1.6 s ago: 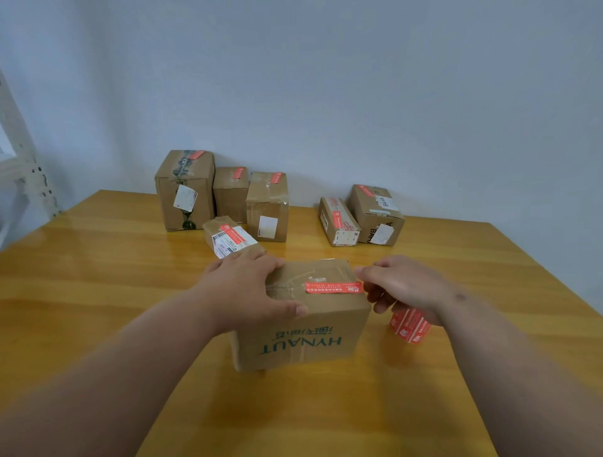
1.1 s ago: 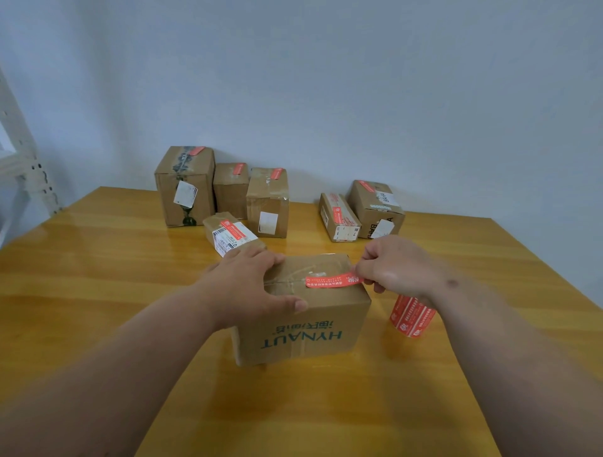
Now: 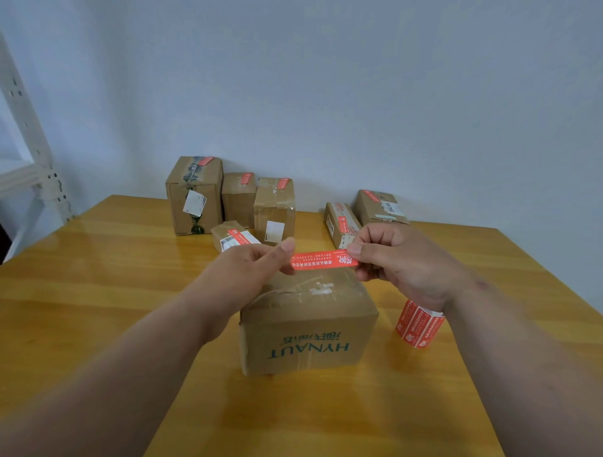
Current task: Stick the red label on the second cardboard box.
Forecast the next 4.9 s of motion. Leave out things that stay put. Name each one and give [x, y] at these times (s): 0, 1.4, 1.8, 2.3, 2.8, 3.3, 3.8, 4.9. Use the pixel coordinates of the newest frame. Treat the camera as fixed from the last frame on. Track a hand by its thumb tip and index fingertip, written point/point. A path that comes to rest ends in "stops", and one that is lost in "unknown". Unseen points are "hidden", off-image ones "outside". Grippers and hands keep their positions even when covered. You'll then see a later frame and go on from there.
red label: [323, 260] [309, 286] [310, 287] [308, 289] [304, 292] [308, 291] [306, 291] [303, 292]
left hand: [295, 239]/[301, 273] [288, 280]/[280, 296] [287, 280]/[278, 296] [289, 283]/[279, 273] [296, 281]/[285, 262] [298, 284]/[283, 262] [288, 275]/[279, 262] [294, 284]/[281, 256]
right hand: [345, 249]/[348, 257] [325, 269]/[337, 282] [324, 270]/[337, 283] [325, 275]/[336, 269] [304, 285]/[326, 253] [320, 289]/[323, 261] [314, 273]/[319, 265] [300, 286]/[322, 262]

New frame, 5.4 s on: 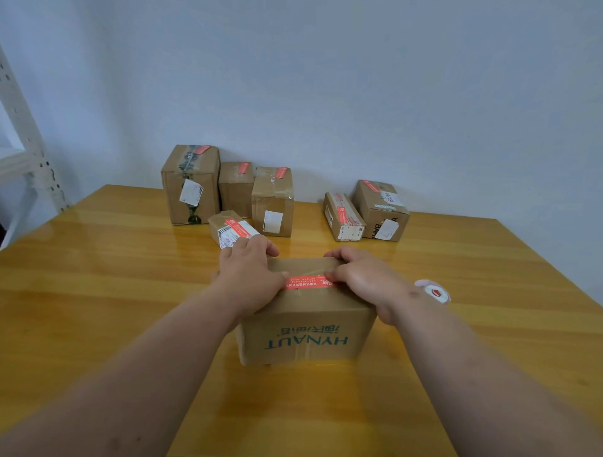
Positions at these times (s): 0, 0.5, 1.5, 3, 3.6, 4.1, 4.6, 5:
HYNAUT cardboard box: [305, 313] [304, 312] [301, 285] [288, 328] [289, 319] stops
red label: hidden hidden [271, 256] [322, 276] [311, 276] [310, 276] [332, 246] [354, 230]
left hand: [288, 269]/[279, 246] [283, 275]/[275, 247] [238, 255]/[245, 300] [303, 292]/[294, 255] [298, 272]/[292, 252] [299, 272]/[292, 257] [300, 273]/[295, 255] [294, 269]/[294, 262]
right hand: [324, 270]/[318, 257] [342, 296]/[330, 249] [343, 267]/[335, 299] [339, 254]/[345, 253] [306, 276]/[317, 276] [310, 265]/[320, 274] [341, 233]/[340, 251] [374, 222]/[362, 223]

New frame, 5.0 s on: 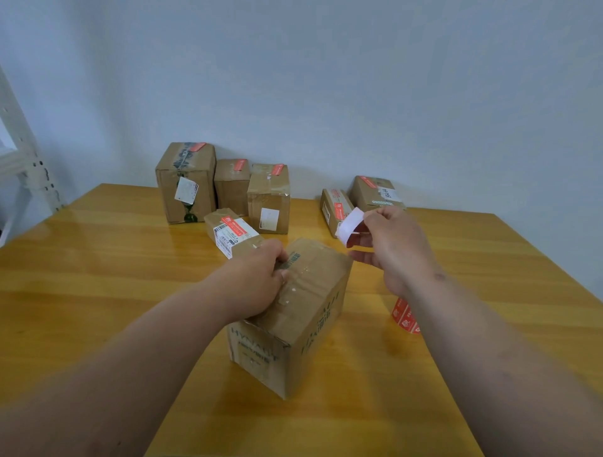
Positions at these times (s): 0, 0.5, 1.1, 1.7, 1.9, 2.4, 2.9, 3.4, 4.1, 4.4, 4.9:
red label: [350, 226] [329, 219] [301, 243] [303, 259] [296, 270] [296, 277] [296, 280] [296, 281] stops
left hand: [288, 266]/[289, 260] [293, 219]/[297, 243] [293, 249]/[295, 262] [294, 267]/[291, 257] [292, 275]/[294, 263] [288, 275]/[287, 261] [286, 279]/[286, 258] [285, 282]/[287, 261] [286, 283]/[277, 259] [278, 281]/[279, 263] [292, 279]/[277, 252]
right hand: [370, 218]/[358, 219] [343, 207]/[339, 222] [324, 232]/[336, 211] [315, 232]/[319, 246] [307, 240]/[311, 255] [315, 255]/[326, 272] [320, 261]/[328, 273] [319, 264]/[326, 275] [315, 266]/[330, 273] [325, 263]/[327, 264] [303, 276]/[324, 248]

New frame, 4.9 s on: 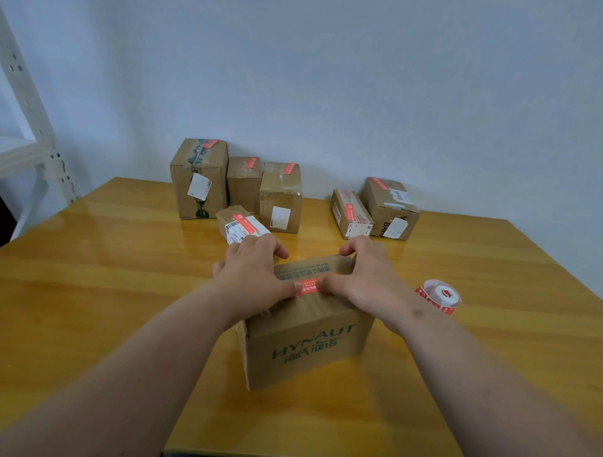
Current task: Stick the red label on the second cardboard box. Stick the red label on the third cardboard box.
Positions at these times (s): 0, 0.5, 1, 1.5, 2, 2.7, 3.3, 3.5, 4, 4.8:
HYNAUT cardboard box: [304, 322] [306, 322] [305, 322] [305, 321] [307, 323] [307, 323] [300, 325] [290, 319] [230, 275] [205, 220]
red label: [308, 285] [313, 283] [310, 285] [307, 285] [309, 284] [312, 284] [204, 204] stops
cardboard box with white and blue shipping label: [281, 197] [281, 197] [281, 197] [281, 197] [281, 197] [281, 197] [281, 197] [281, 197] [281, 197] [276, 185]
left hand: [304, 279]/[290, 251] [309, 281]/[288, 251] [284, 275]/[289, 256] [294, 293]/[293, 256] [291, 291]/[292, 260] [314, 279]/[292, 262] [291, 288]/[294, 262] [289, 280]/[290, 263] [233, 233]/[224, 227] [235, 203]/[236, 203]
right hand: [315, 277]/[337, 249] [335, 275]/[337, 255] [342, 262]/[335, 254] [319, 273]/[332, 254] [335, 274]/[335, 256] [318, 269]/[332, 256] [339, 335]/[317, 254] [321, 327]/[311, 253] [215, 269]/[261, 231] [261, 192]/[287, 173]

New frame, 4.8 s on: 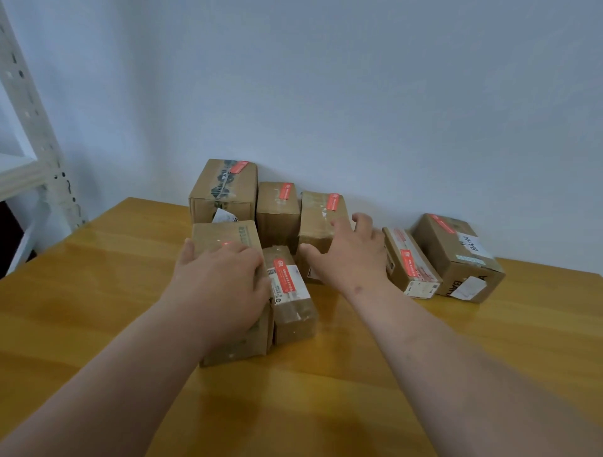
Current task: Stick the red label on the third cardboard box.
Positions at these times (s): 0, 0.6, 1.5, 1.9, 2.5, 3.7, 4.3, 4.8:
cardboard box with white and blue shipping label: [323, 234] [337, 248] [414, 456] outside outside outside stops
red label: [333, 202] [333, 202] [333, 202] [333, 202] [326, 329] [354, 293] [364, 316] [366, 341]
left hand: [273, 268]/[272, 262] [297, 271]/[291, 245] [359, 380]/[332, 320] [344, 405]/[331, 378] [318, 348]/[313, 362] [351, 323]/[354, 336] [373, 352]/[355, 372] [371, 376]/[364, 406]
right hand: [303, 243]/[336, 215] [320, 248]/[356, 226] outside/[426, 351] [407, 387]/[384, 345] [407, 382]/[386, 343] [457, 333]/[430, 362] [436, 358]/[454, 400] [433, 378]/[449, 411]

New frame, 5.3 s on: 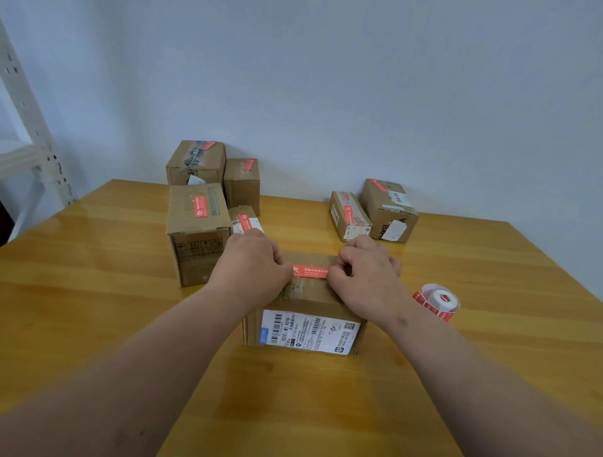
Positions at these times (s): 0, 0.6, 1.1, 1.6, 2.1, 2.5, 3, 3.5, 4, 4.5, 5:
left hand: [291, 261]/[282, 273] [288, 266]/[282, 247] [307, 273]/[288, 245] [301, 259]/[290, 246] [300, 269]/[290, 249] [296, 266]/[292, 250] [293, 265]/[289, 250] [301, 266]/[292, 251] [278, 274]/[293, 252] [285, 269]/[291, 251] [293, 274]/[291, 252]
right hand: [331, 264]/[336, 277] [338, 266]/[333, 258] [308, 276]/[323, 261] [315, 262]/[321, 262] [312, 274]/[320, 262] [315, 271]/[320, 264] [330, 267]/[324, 262] [306, 270]/[319, 265] [322, 272]/[322, 263] [323, 267]/[320, 263] [322, 275]/[320, 262]

